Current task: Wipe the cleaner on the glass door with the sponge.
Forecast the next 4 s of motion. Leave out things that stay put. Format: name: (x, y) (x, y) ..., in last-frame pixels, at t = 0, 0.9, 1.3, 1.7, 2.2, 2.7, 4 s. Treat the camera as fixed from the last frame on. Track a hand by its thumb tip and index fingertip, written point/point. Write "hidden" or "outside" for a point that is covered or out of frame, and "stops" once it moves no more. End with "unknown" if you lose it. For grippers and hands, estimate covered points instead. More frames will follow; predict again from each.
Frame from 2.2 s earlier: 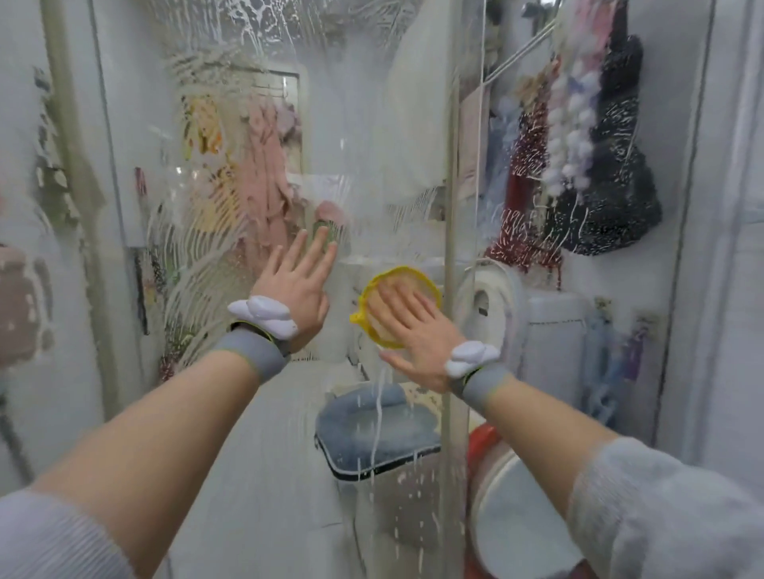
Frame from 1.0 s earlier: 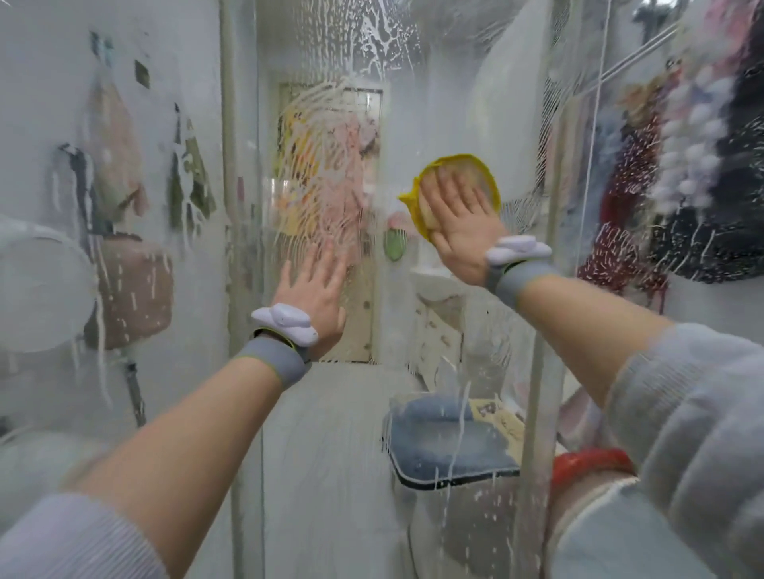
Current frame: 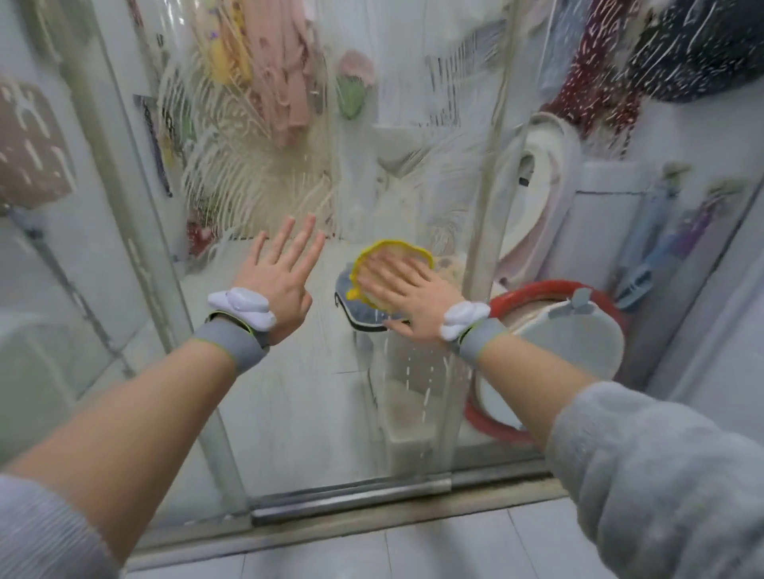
round yellow-rimmed sponge: (392, 275) (357, 357) (443, 288) (472, 333) (484, 279) (515, 173) (420, 354)
left hand: (303, 285)/(318, 229) (267, 333)/(265, 275) (325, 280)/(342, 227) (384, 256)/(420, 220) (419, 187)/(451, 135) (427, 190)/(466, 147) (330, 444)/(353, 410)
right hand: (391, 319)/(370, 275) (376, 393)/(336, 362) (405, 292)/(444, 277) (445, 315)/(483, 320) (458, 271)/(479, 263) (490, 173)/(523, 146) (413, 378)/(401, 347)

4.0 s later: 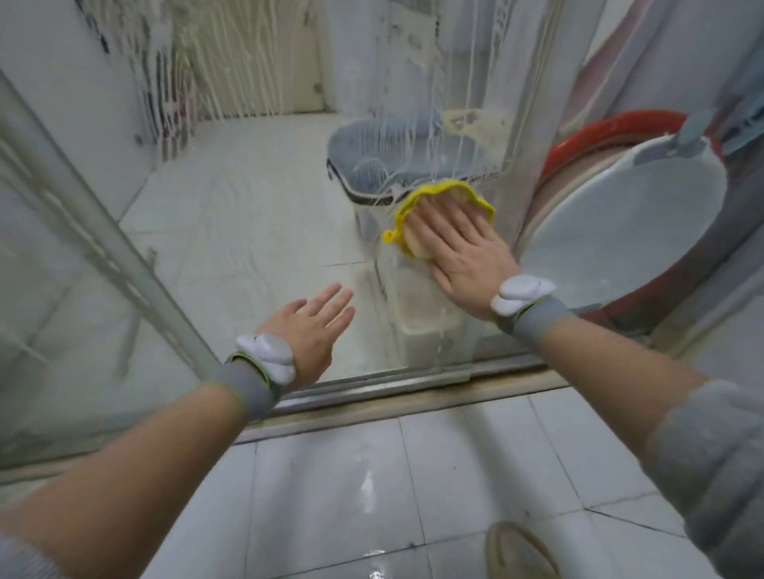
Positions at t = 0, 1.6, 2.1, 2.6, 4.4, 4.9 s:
round yellow-rimmed sponge: (443, 220) hidden hidden (338, 369) (464, 282) (415, 364)

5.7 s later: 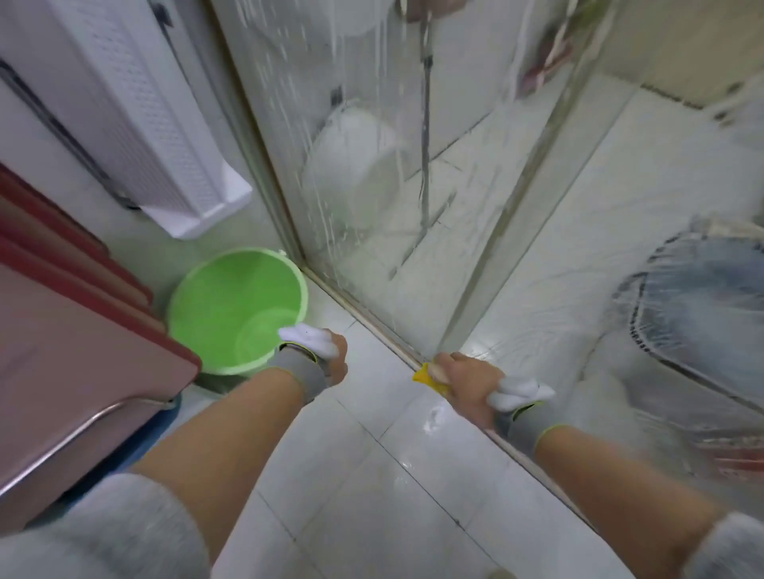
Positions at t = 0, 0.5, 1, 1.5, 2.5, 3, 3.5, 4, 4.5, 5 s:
round yellow-rimmed sponge: (433, 376) outside hidden outside outside outside hidden hidden hidden hidden
sliding glass door with gold edge: (406, 155) (406, 155) (406, 155) (406, 155) outside outside hidden hidden hidden hidden
left hand: (338, 354)/(329, 355) outside unknown
right hand: (444, 375)/(436, 357) outside unknown

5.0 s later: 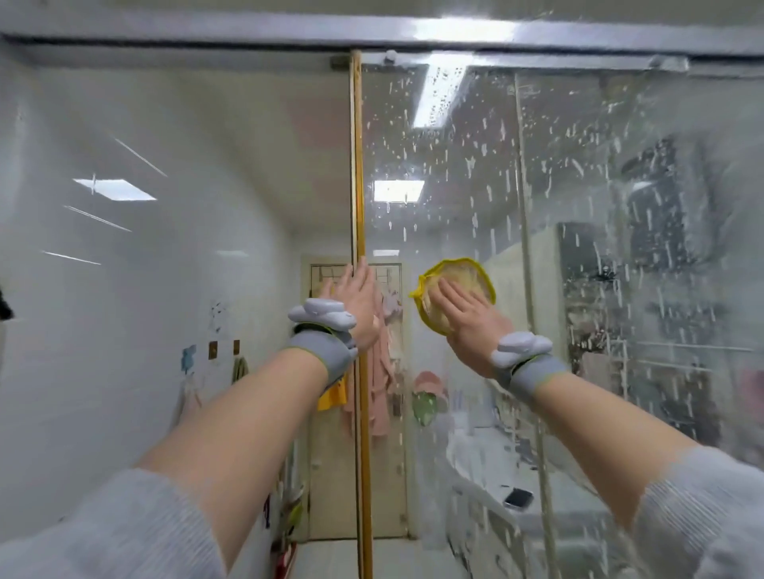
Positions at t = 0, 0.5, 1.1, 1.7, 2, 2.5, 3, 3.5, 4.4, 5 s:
round yellow-rimmed sponge: (455, 295) (491, 226) (461, 166) (394, 78) (397, 65) (473, 66) (491, 68) (575, 72) (631, 81) (690, 80)
sliding glass door with gold edge: (525, 370) (528, 359) (504, 228) stops
left hand: (369, 307)/(368, 258) (382, 260)/(375, 215) (389, 220)/(380, 182) (384, 137)/(377, 117) (376, 146)/(378, 121) (397, 127)/(383, 107) (400, 124)/(387, 104) (450, 126)/(442, 98) (543, 119)/(534, 99) (571, 111)/(568, 87)
right hand: (453, 324)/(434, 280) (479, 246)/(469, 206) (448, 185)/(439, 149) (378, 91)/(374, 60) (380, 82)/(372, 52) (453, 94)/(452, 64) (476, 88)/(472, 81) (563, 86)/(558, 81) (616, 96)/(611, 68) (678, 86)/(672, 90)

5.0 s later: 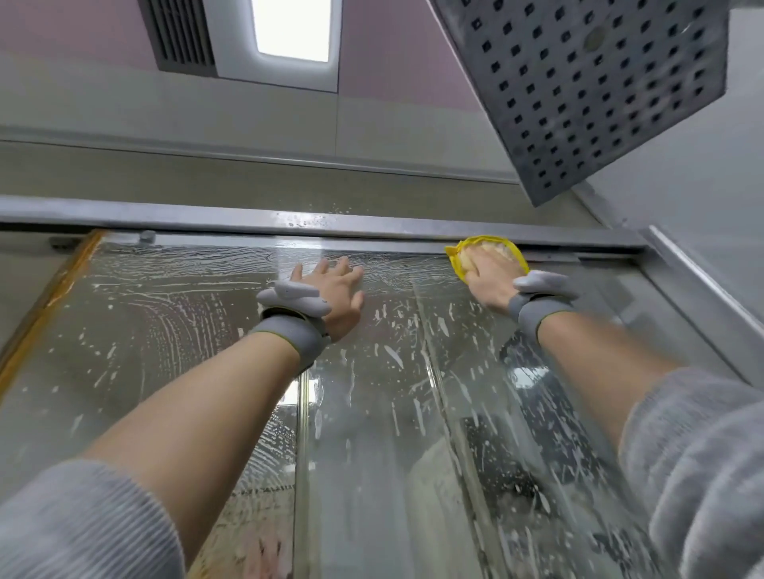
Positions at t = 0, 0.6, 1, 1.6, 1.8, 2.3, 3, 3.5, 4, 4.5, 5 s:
round yellow-rimmed sponge: (489, 260) (465, 304) (432, 325) (408, 421) (398, 386) (324, 303) (256, 298) (119, 298) (39, 414) (27, 499) outside
sliding glass door with gold edge: (322, 442) (322, 442) (322, 442) (322, 442) (322, 442) (322, 442) (322, 442) (342, 505) (362, 554) outside outside
left hand: (361, 289)/(360, 267) (341, 315)/(341, 286) (331, 350)/(334, 312) (229, 431)/(244, 372) (228, 425)/(243, 367) (219, 364)/(226, 322) (43, 407)/(51, 352) outside outside outside outside
right hand: (480, 265)/(478, 270) (434, 315)/(435, 284) (408, 340)/(406, 301) (395, 453)/(380, 383) (376, 410)/(371, 350) (305, 325)/(301, 275) (229, 322)/(230, 272) (92, 327)/(86, 272) (3, 472)/outside outside outside

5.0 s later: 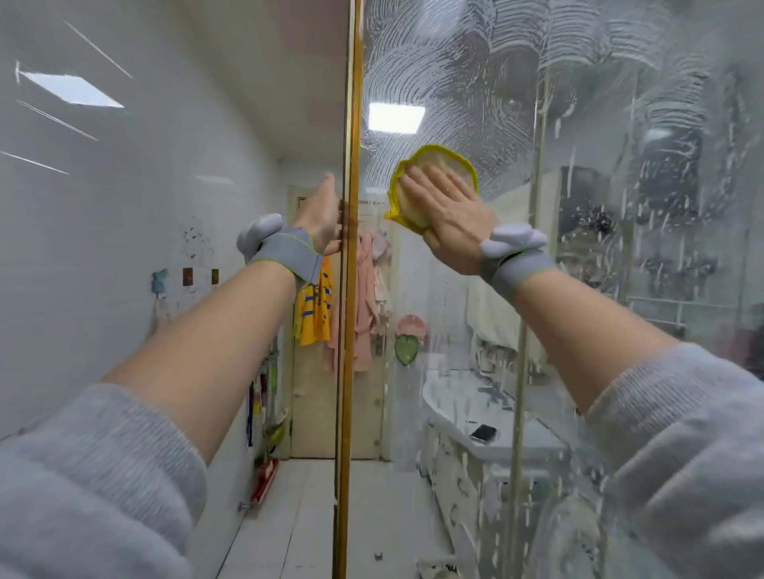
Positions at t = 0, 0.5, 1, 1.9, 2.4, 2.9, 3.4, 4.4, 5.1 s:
round yellow-rimmed sponge: (432, 187) (411, 164) (419, 202) (402, 290) (401, 404) (406, 374) (464, 304) (580, 234) (608, 176)
sliding glass door with gold edge: (543, 298) (538, 296) (529, 316) (521, 356) (508, 380) (505, 381) (531, 324) (560, 314) (560, 314)
left hand: (331, 173)/(357, 208) (332, 185)/(363, 219) (338, 196)/(365, 236) (339, 279)/(371, 307) (328, 324)/(353, 355) (338, 321)/(352, 358) (361, 276)/(337, 260) (457, 292)/(455, 244) (501, 196)/(492, 158)
right hand: (424, 225)/(406, 176) (386, 200)/(386, 156) (390, 232)/(397, 181) (385, 324)/(377, 270) (400, 438)/(368, 396) (420, 397)/(375, 372) (466, 331)/(433, 291) (561, 258)/(548, 215) (584, 187)/(571, 151)

